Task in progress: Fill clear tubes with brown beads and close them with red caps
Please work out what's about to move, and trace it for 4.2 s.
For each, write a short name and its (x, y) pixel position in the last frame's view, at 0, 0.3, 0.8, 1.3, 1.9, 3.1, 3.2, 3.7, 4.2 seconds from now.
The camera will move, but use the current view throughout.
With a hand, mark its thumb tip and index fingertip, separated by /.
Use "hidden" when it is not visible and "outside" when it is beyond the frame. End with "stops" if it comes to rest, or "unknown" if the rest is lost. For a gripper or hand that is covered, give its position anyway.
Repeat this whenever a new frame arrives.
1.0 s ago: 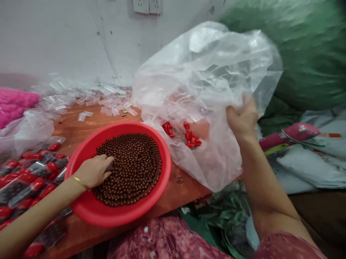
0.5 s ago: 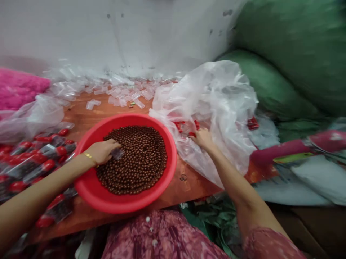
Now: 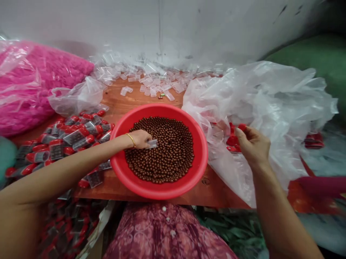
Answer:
clear plastic tube: (152, 144) (159, 142) (175, 134) (169, 141) (168, 142) (170, 146) (170, 147) (169, 151) (168, 151)
red cap: (242, 128) (208, 134) (198, 132) (188, 131) (182, 132) (176, 139) (176, 141) (177, 144) (176, 151)
left hand: (149, 146)/(148, 146) (163, 144)/(157, 146) (179, 142)/(177, 135) (177, 142)/(173, 140) (177, 142)/(173, 143) (178, 158)/(175, 150) (177, 158)/(175, 150) (174, 153)/(173, 155) (175, 161)/(168, 164)
right hand: (234, 129)/(233, 128) (204, 138)/(202, 134) (197, 135)/(192, 134) (188, 134)/(181, 132) (183, 134)/(177, 133) (178, 143)/(169, 133) (177, 144)/(168, 134) (181, 136)/(170, 140) (174, 118)/(156, 126)

